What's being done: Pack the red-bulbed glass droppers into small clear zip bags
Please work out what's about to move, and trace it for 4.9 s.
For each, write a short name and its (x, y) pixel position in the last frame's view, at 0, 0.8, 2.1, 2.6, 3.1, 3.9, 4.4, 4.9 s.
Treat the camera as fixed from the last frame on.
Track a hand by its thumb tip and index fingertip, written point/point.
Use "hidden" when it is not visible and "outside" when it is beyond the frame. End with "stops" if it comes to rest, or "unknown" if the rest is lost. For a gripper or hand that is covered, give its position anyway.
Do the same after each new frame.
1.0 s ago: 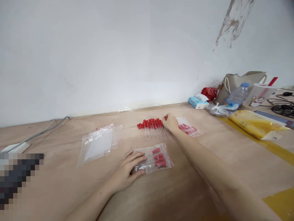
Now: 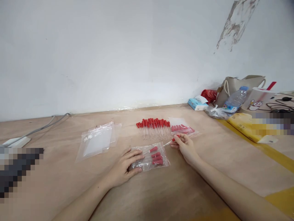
small clear zip bag: (150, 157) (150, 157) (138, 160) (125, 132) stops
small clear zip bag: (95, 142) (95, 142) (95, 142) (95, 142) (93, 142) (151, 168) (151, 164) (150, 164)
red-bulbed glass dropper: (170, 142) (154, 151) hidden hidden hidden hidden hidden hidden
left hand: (141, 168)/(146, 157) (141, 168)/(146, 156) (147, 179)/(150, 167) (123, 140)/(132, 135) (97, 143)/(87, 140) (141, 173)/(150, 163) (143, 173)/(149, 159) (143, 172)/(149, 156)
right hand: (175, 135)/(177, 136) (162, 150)/(162, 147) (165, 152)/(164, 155) (165, 153)/(164, 156) (166, 154)/(164, 156) (166, 153)/(164, 154) (167, 159)/(161, 158) (166, 176)/(155, 163)

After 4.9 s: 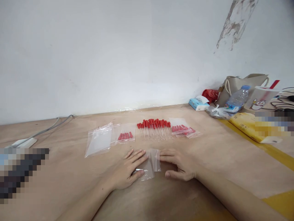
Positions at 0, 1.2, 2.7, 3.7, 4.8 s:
small clear zip bag: (149, 164) (149, 158) stops
red-bulbed glass dropper: hidden hidden (167, 141) (149, 159) (149, 159)
left hand: (143, 172)/(149, 157) (137, 166)/(142, 158) stops
right hand: (165, 176)/(155, 163) (163, 163)/(156, 149) (170, 137)/(174, 136) (165, 133)/(164, 134) (177, 118)/(177, 118)

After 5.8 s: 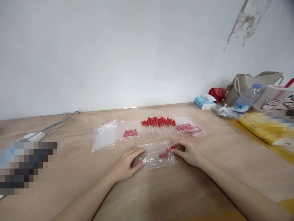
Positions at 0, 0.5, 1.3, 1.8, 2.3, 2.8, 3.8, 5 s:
red-bulbed glass dropper: (165, 151) (156, 152) (157, 153) (157, 153) (157, 153) hidden hidden hidden
red-bulbed glass dropper: hidden hidden (160, 121) (184, 138) (172, 147) (159, 152) hidden hidden
red-bulbed glass dropper: hidden hidden hidden hidden hidden hidden (158, 125) (179, 137)
left hand: (143, 163)/(147, 149) (144, 163)/(147, 150) (143, 163)/(150, 156) (143, 162)/(150, 155) (143, 163)/(147, 149) (143, 163)/(147, 149) (143, 163)/(143, 158) (143, 163)/(148, 154)
right hand: (173, 150)/(173, 148) (169, 144)/(166, 145) (158, 115)/(160, 114) (189, 129)/(191, 129) (177, 140)/(180, 140) (169, 150)/(167, 148) (156, 125)/(158, 125) (178, 135)/(185, 132)

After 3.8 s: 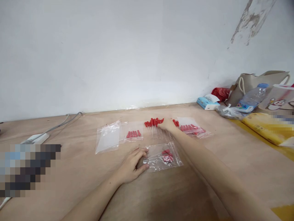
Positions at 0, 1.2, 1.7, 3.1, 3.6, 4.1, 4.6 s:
red-bulbed glass dropper: (161, 126) (184, 138) (178, 144) (159, 150) stops
red-bulbed glass dropper: hidden hidden hidden (165, 125) (174, 126) (183, 139) (174, 147)
left hand: (148, 165)/(148, 160) (148, 165)/(152, 156) (148, 165)/(151, 152) (148, 165)/(154, 155) stops
right hand: (159, 126)/(162, 127) (183, 136)/(189, 133) (183, 138)/(184, 137) (165, 125)/(164, 123) (174, 125)/(174, 118) (181, 137)/(188, 131) (179, 143)/(178, 140)

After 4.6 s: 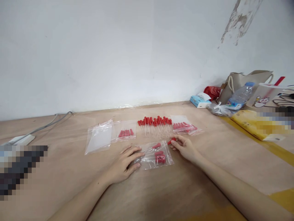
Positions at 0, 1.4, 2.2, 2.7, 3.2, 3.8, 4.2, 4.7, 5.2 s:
small clear zip bag: (153, 155) (157, 149) (125, 128) stops
small clear zip bag: (99, 137) (99, 137) (99, 137) (102, 133) (100, 136) (152, 163) stops
red-bulbed glass dropper: hidden hidden hidden hidden hidden hidden hidden (159, 121) (174, 127)
left hand: (139, 163)/(145, 155) (137, 151)/(137, 143) (127, 126)/(126, 118) (107, 130)/(104, 127) (100, 139)/(97, 137) (147, 170)/(154, 154) (145, 173)/(152, 158) (143, 169)/(149, 163) (141, 170)/(147, 161)
right hand: (171, 141)/(170, 138) (169, 140)/(165, 140) (170, 148)/(170, 147) (170, 149)/(169, 148) (170, 149)/(170, 148) (170, 150)/(170, 149) (164, 127)/(164, 129) (158, 117)/(158, 117) (176, 115)/(179, 118)

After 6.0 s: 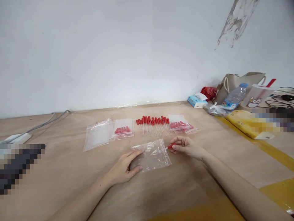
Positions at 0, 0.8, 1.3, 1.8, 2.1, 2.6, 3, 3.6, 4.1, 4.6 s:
red-bulbed glass dropper: (165, 149) (155, 153) (154, 154) stops
red-bulbed glass dropper: hidden hidden hidden hidden (155, 124) (156, 122) (178, 134) (173, 140) (164, 148) (153, 152)
left hand: (140, 166)/(145, 151) (143, 166)/(149, 152) (140, 162)/(146, 153) (140, 162)/(141, 159) (140, 162)/(144, 157) (140, 162)/(146, 156) (140, 163)/(147, 157) (140, 163)/(146, 154) (140, 163)/(146, 150) (140, 163)/(145, 151)
right hand: (172, 147)/(172, 144) (162, 151)/(158, 152) (163, 155)/(163, 152) (166, 131)/(164, 131) (154, 122)/(155, 124) (154, 119)/(155, 121) (175, 130)/(181, 122) (176, 137)/(178, 135) (170, 147)/(169, 146) (165, 149)/(163, 147)

